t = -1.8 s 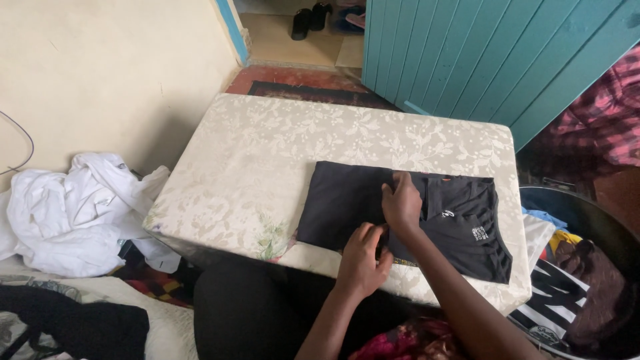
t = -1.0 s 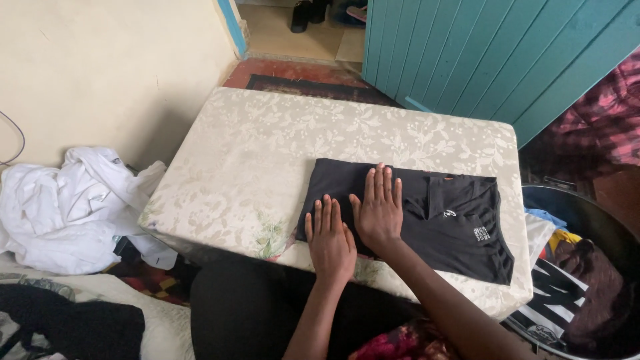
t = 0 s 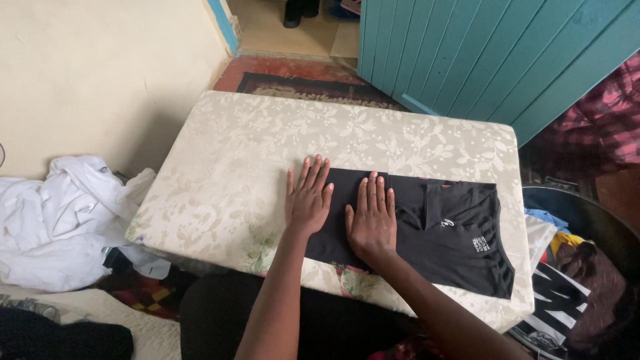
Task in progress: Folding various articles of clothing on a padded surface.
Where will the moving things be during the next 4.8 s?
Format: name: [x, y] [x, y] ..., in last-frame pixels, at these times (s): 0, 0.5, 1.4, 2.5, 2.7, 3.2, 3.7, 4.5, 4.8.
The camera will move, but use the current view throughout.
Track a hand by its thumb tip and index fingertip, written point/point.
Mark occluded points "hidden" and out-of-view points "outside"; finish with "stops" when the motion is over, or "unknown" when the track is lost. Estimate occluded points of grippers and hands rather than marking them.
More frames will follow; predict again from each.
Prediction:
black graphic T-shirt: [405, 227] [405, 227] [400, 226] [404, 227] [405, 226] [406, 223] [450, 226] [460, 232] [453, 233]
left hand: [332, 186]/[326, 160] [338, 215]/[331, 188] [392, 258]/[373, 233] [388, 259]/[383, 248] [378, 260]/[378, 259] [313, 218]/[298, 207] [422, 214]/[416, 202] [434, 250]/[430, 229] [408, 229]/[396, 229]
right hand: [348, 207]/[367, 180] [350, 207]/[368, 180] [405, 189]/[401, 184] [385, 206]/[402, 199] [371, 209]/[381, 184] [357, 223]/[373, 188] [411, 181]/[402, 194] [506, 208]/[497, 202] [497, 220]/[509, 222]

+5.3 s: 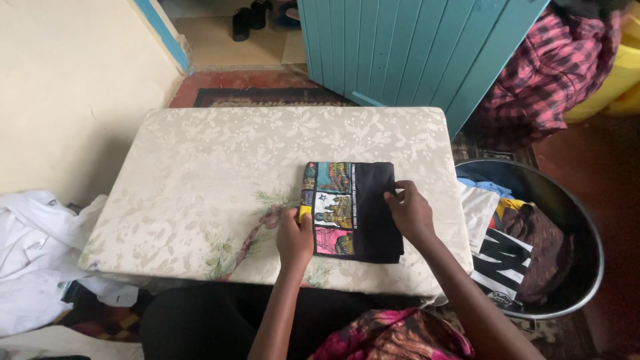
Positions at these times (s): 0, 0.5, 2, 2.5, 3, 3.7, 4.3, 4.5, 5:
black graphic T-shirt: [351, 211] [351, 212] [350, 214] [350, 214] [348, 215] [323, 209] stops
left hand: [308, 213]/[299, 210] [326, 212]/[321, 189] [341, 217]/[326, 188] [313, 211]/[292, 195] [327, 211]/[324, 211] [353, 235]/[344, 220] [353, 237]/[332, 205] [356, 235]/[332, 204] [324, 180]/[319, 156]
right hand: [387, 194]/[399, 187] [396, 189]/[405, 177] [356, 218]/[370, 185] [382, 219]/[394, 191] [396, 214]/[396, 194] [397, 215]/[398, 194] [347, 197]/[338, 182] [335, 194]/[325, 177] [346, 186]/[337, 164]

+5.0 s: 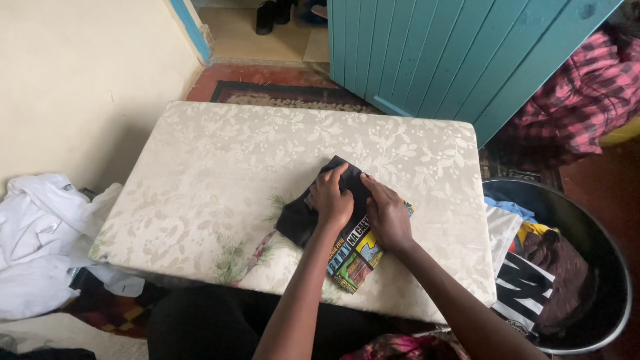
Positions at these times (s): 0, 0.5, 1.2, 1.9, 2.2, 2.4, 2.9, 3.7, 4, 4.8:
black graphic T-shirt: [343, 221] [343, 221] [346, 224] [345, 224] [344, 225] [344, 225] [344, 225] [344, 225] [347, 222] [452, 220]
left hand: [347, 190]/[344, 165] [344, 185]/[329, 154] [306, 214]/[299, 200] [275, 215]/[267, 214] [293, 221]/[284, 214] [328, 229]/[324, 208] [339, 235]/[320, 201] [370, 262]/[365, 233] [379, 263]/[381, 232] [426, 252]/[416, 224]
right hand: [371, 199]/[364, 176] [358, 208]/[359, 178] [360, 205]/[362, 175] [312, 250]/[354, 196] [313, 248]/[354, 196] [322, 239]/[352, 196] [325, 236]/[350, 197] [383, 229]/[389, 203] [412, 249]/[399, 244] [498, 220]/[479, 211]

